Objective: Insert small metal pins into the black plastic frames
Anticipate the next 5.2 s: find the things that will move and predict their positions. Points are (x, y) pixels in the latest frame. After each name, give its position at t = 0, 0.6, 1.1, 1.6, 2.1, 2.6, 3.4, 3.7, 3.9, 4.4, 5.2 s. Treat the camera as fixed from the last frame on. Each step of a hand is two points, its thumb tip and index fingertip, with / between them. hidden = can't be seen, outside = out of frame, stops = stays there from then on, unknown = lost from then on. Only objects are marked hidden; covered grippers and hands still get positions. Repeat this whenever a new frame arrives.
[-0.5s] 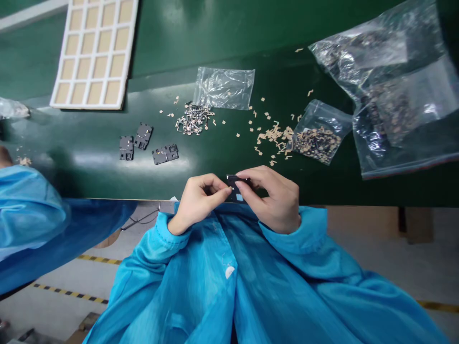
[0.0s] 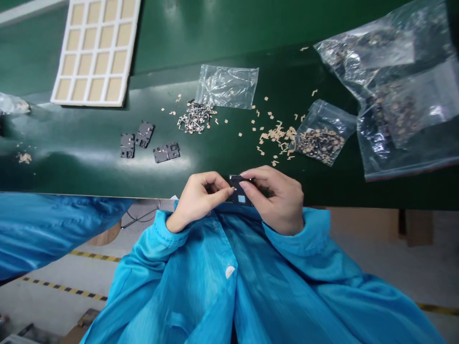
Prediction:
black plastic frame: (240, 189) (242, 187) (220, 198) (214, 205) (227, 210) (238, 219) (236, 218) (232, 216) (233, 215) (234, 214) (237, 221)
left hand: (237, 189)/(229, 194) (231, 188)/(232, 199) (217, 198)/(222, 196) (213, 191)/(214, 190) (216, 204)/(223, 201) (224, 233)/(233, 223) (223, 234)/(233, 239) (225, 237)/(225, 229) (223, 233)/(228, 224) (221, 232)/(230, 226) (227, 236)/(242, 236)
right hand: (243, 181)/(238, 180) (228, 191)/(232, 189) (237, 189)/(209, 186) (220, 230)/(213, 190) (248, 220)/(232, 187) (259, 233)/(233, 196) (251, 233)/(227, 199) (244, 227)/(226, 195) (245, 228)/(228, 196) (241, 234)/(232, 196) (251, 249)/(245, 201)

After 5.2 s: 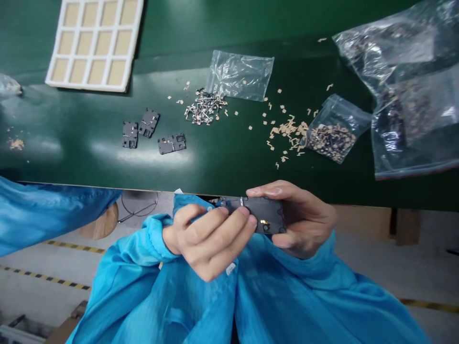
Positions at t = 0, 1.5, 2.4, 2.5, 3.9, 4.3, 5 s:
black plastic frame: (254, 214) (240, 203) (240, 204) (236, 207) (246, 219) (241, 219) (241, 216)
left hand: (239, 230)/(256, 230) (242, 215)/(230, 198) (230, 206)/(227, 190) (225, 200)/(226, 191) (228, 234)/(235, 232) (223, 237)/(232, 228) (225, 242)/(229, 235)
right hand: (273, 243)/(269, 192) (236, 209)/(240, 207) (238, 209)/(229, 175) (237, 210)/(227, 175) (255, 244)/(230, 200) (249, 246)/(226, 200) (246, 240)/(224, 198)

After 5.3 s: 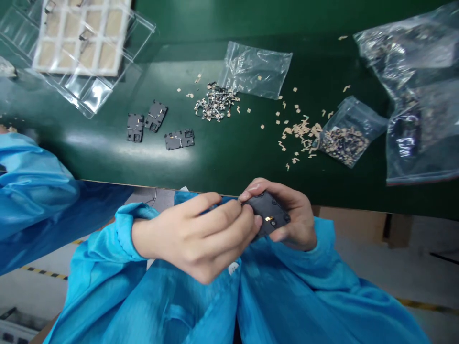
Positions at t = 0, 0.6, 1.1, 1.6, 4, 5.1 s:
black plastic frame: (265, 213) (272, 220) (258, 208) (112, 136) stops
black plastic frame: hidden hidden hidden hidden (316, 165) (228, 165)
black plastic frame: (179, 140) (179, 140) (179, 140) (176, 141) (149, 145) (149, 145)
left hand: (242, 236)/(252, 223) (246, 237)/(258, 236) (224, 213)/(219, 195) (111, 152)/(114, 137) (234, 191)/(227, 162) (224, 172)/(225, 156)
right hand: (277, 241)/(253, 191) (283, 255)/(261, 201) (269, 230)/(247, 186) (194, 179)/(189, 156) (278, 176)/(268, 170) (240, 87)/(239, 92)

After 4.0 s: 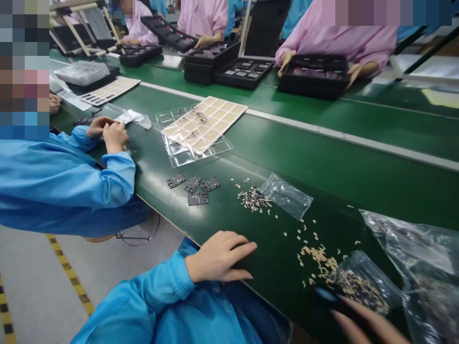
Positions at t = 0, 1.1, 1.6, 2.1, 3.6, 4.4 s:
black plastic frame: (334, 300) (249, 249) (246, 245) (250, 246) stops
small metal pin: hidden hidden (274, 205) (256, 260) (329, 302) (291, 287)
left hand: (252, 276)/(254, 246) (247, 253)/(252, 240) (247, 244)/(247, 225) (257, 258)/(253, 262) (326, 252)/(316, 252) (275, 284)/(279, 293)
right hand: (295, 287)/(286, 275) (277, 199)/(275, 201) (276, 208)/(274, 213) (259, 267)/(253, 267) (339, 311)/(326, 308) (293, 286)/(288, 287)

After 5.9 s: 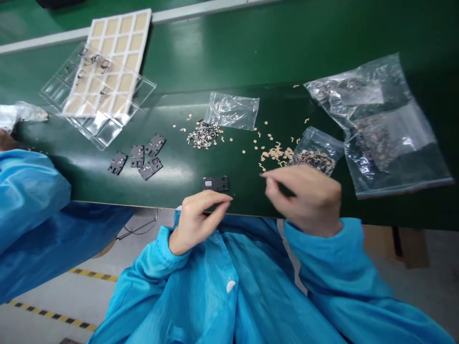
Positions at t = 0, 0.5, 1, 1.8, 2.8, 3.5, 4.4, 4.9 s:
black plastic frame: (216, 183) (216, 183) (217, 189) (233, 190) (234, 194) (233, 194) (231, 203) (226, 209)
small metal pin: (232, 199) (214, 201) (203, 198) (225, 200) (230, 196) (228, 195) (218, 194) (211, 193)
left hand: (228, 202)/(234, 202) (214, 205)/(216, 201) (203, 197)/(202, 196) (226, 201)/(225, 202) (239, 202)/(223, 202) (236, 198)/(223, 199) (221, 206)/(226, 198) (221, 201)/(217, 200)
right hand: (266, 177)/(257, 181) (249, 176)/(248, 168) (227, 186)/(218, 184) (233, 185)/(228, 177) (236, 187)/(228, 181) (229, 194)/(224, 174) (226, 199)/(220, 179) (235, 215)/(221, 202)

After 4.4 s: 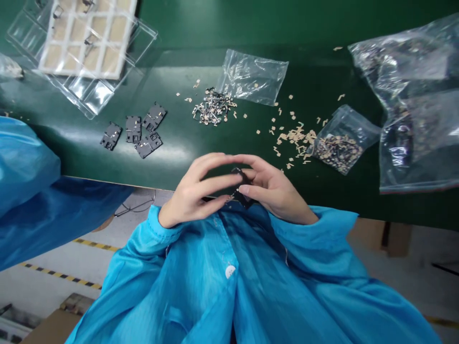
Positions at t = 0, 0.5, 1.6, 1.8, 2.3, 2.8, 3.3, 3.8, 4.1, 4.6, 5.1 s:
black plastic frame: (241, 189) (238, 198) (252, 214) (251, 215) (238, 219) (235, 220) (230, 216) (230, 215) (229, 213) (233, 210) (238, 205)
small metal pin: (226, 178) (219, 177) (252, 203) (253, 211) (244, 206) (244, 224) (242, 224) (242, 222) hidden hidden hidden
left hand: (228, 192)/(236, 184) (230, 186)/(225, 185) (239, 216)/(247, 208) (240, 224)/(245, 214) (230, 220)/(239, 211) (229, 232)/(232, 231) (230, 232)/(229, 230) (227, 232)/(234, 235) (233, 232)/(236, 228) (234, 231)/(228, 210) (231, 219)/(232, 210)
right hand: (236, 185)/(228, 161) (246, 204)/(229, 187) (280, 227)/(246, 190) (277, 230)/(242, 195) (267, 232)/(236, 194) (264, 238)/(229, 201) (258, 235)/(226, 200) (258, 233)/(227, 201) (255, 231)/(229, 198) (255, 228)/(239, 187) (234, 209)/(234, 215)

